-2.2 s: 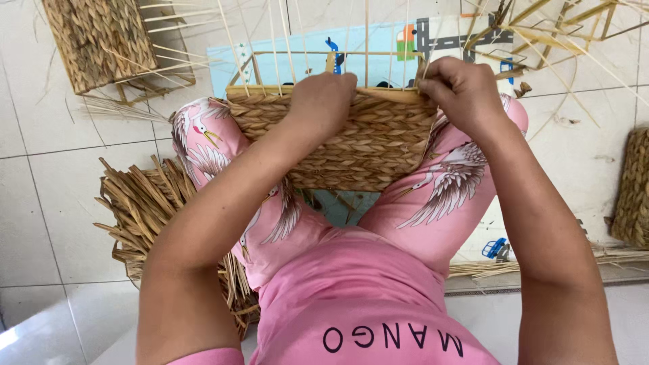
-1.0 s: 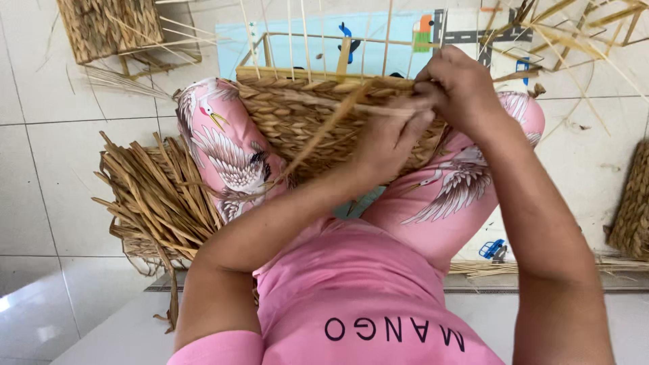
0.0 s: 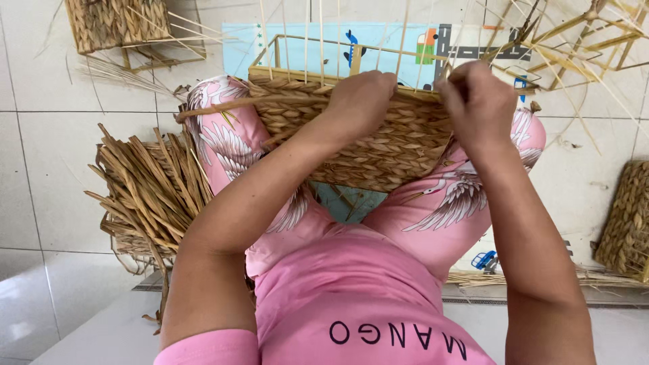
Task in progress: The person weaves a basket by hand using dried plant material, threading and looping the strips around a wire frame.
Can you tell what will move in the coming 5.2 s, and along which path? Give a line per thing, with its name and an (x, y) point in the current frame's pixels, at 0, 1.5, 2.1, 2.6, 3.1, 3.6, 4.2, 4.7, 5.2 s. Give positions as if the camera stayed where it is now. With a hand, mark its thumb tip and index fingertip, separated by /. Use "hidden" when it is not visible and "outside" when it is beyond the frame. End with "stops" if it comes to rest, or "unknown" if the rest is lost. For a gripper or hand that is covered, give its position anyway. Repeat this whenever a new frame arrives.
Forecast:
dried plant strip: (274, 98) (304, 66) (292, 62) hidden hidden hidden hidden hidden hidden
dried plant strip: hidden (244, 175) (264, 111) (299, 112) (279, 99) (273, 114) (276, 109) (268, 119) (279, 132)
left hand: (379, 95)/(385, 93) (386, 111)/(387, 98) (376, 97)/(379, 90) (387, 123)/(395, 108) (392, 110)/(406, 115) (367, 99)/(370, 95) (376, 107)/(378, 96) (366, 93)/(362, 85) (388, 83)/(384, 83)
right hand: (432, 83)/(444, 82) (424, 83)/(421, 77) (402, 96)/(406, 87) (414, 93)/(421, 86) (408, 91)/(411, 84) (406, 84)/(402, 78) (404, 83)/(403, 76) (386, 94)/(387, 87) (396, 94)/(401, 92)

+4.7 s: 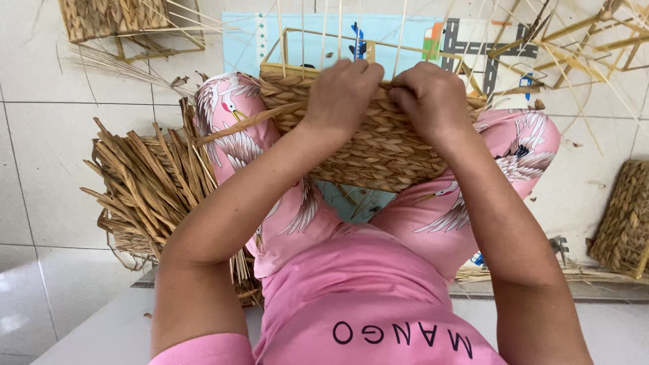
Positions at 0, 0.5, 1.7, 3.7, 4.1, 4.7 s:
woven basket on wire frame: (369, 124) (368, 125) (370, 123) hidden (383, 101) (361, 124)
dried plant strip: (274, 112) (283, 126) (282, 151) hidden (343, 131) (345, 134)
dried plant strip: hidden hidden hidden hidden (112, 148) (377, 113)
left hand: (376, 89)/(372, 80) (398, 79)/(394, 79) (346, 121)/(347, 104) (165, 165)/(156, 168) (128, 152)/(138, 153) (299, 150)/(302, 131)
right hand: (396, 90)/(398, 83) (406, 91)/(412, 89) (400, 65)/(400, 64) unknown

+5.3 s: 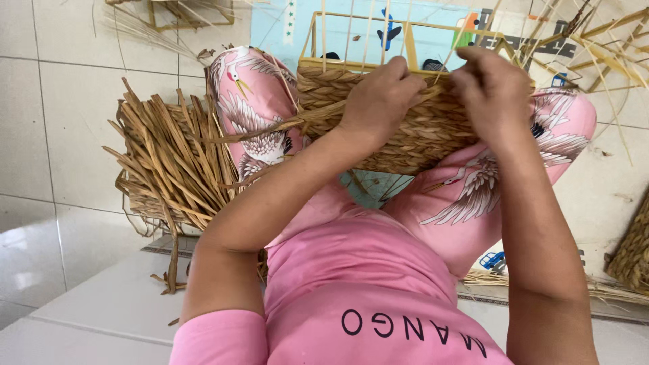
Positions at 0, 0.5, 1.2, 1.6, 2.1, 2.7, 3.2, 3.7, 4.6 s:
woven basket on wire frame: (406, 109) (406, 115) (405, 115) (406, 114) (402, 114) (401, 120) (397, 124) (394, 121) (395, 130)
dried plant strip: (304, 120) (314, 112) (298, 99) (309, 71) (306, 125) (311, 137) (329, 75) (325, 76) (338, 78)
dried plant strip: (279, 128) (277, 125) (279, 125) (284, 120) (274, 126) (243, 138) (333, 125) (336, 131) (349, 123)
left hand: (417, 92)/(417, 84) (424, 85)/(423, 82) (394, 90)/(391, 73) (390, 110)/(402, 88) (419, 77)/(417, 73) (413, 81)/(420, 67) (404, 84)/(418, 87) (404, 92)/(429, 90) (417, 86)/(420, 82)
right hand: (457, 69)/(458, 58) (442, 101)/(440, 98) (441, 76)/(448, 72) (421, 84)/(425, 76) (427, 82)/(436, 71) (413, 105)/(419, 96) (415, 102)/(418, 96) (412, 110)/(416, 94) (412, 104)/(414, 77)

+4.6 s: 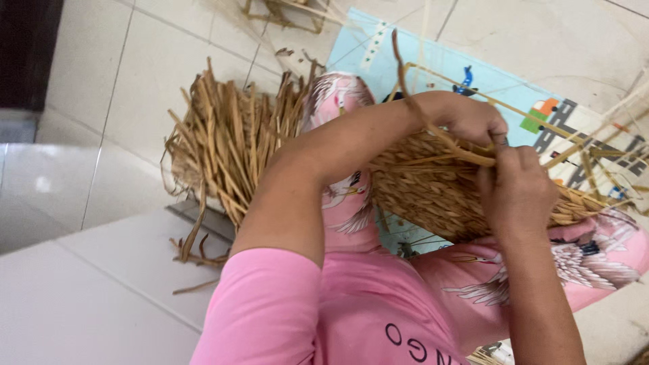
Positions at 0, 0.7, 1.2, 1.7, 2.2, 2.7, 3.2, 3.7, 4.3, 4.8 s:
woven basket on wire frame: (461, 182) (458, 189) (455, 193) (468, 190) (478, 188) (475, 187) (476, 183) (473, 184) (468, 183) (474, 182)
dried plant strip: (426, 122) (435, 136) (441, 146) (512, 239) (568, 221) hidden hidden hidden hidden hidden
dried plant strip: (411, 162) hidden hidden (418, 160) (418, 160) (418, 160) (418, 160) (410, 164) (405, 175) (407, 167)

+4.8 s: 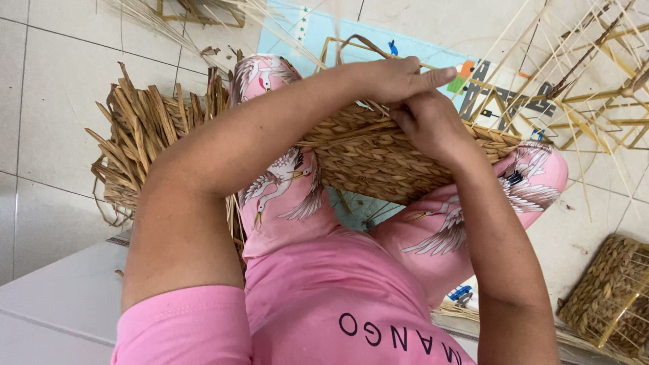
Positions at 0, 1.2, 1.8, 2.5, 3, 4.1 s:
woven basket on wire frame: (398, 140) (412, 141) stops
dried plant strip: (340, 139) (280, 167) (333, 151) (423, 135) (358, 160) (374, 143)
left hand: (450, 77)/(400, 111) (393, 180)/(403, 128) (339, 94)/(344, 89) (417, 130)/(415, 119) (321, 127)/(346, 86) (380, 121)/(382, 112)
right hand: (398, 114)/(397, 104) (389, 224)/(381, 177) (415, 131)/(407, 116) (438, 118)/(436, 105) (414, 112)/(421, 103) (419, 101)/(418, 97)

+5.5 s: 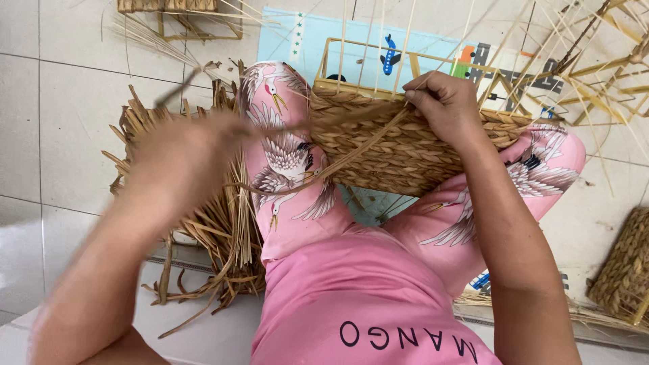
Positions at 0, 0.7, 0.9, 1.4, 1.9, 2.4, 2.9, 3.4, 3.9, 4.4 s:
dried plant strip: (340, 164) (357, 149) (376, 137) (382, 132) hidden hidden hidden hidden hidden hidden
dried plant strip: (294, 127) (292, 125) (308, 109) (309, 111) (305, 112) (289, 128) (333, 114) (279, 135) (275, 138) (255, 141)
left hand: (234, 143)/(240, 139) (339, 134)/(341, 128) (364, 157)/(364, 152) (398, 157)/(372, 123) (387, 113)/(391, 96) (376, 111)/(374, 108) (406, 85)/(404, 76) (377, 109)/(381, 78) (368, 103)/(370, 97) (344, 113)/(352, 104)
right hand: (409, 92)/(408, 87) (402, 107)/(404, 97) (400, 103)/(403, 97) (399, 106)/(400, 99) (404, 101)/(407, 91) (394, 107)/(396, 96) (408, 108)/(413, 103) (397, 110)/(392, 100) (396, 102)/(391, 95) (395, 95)/(391, 87)

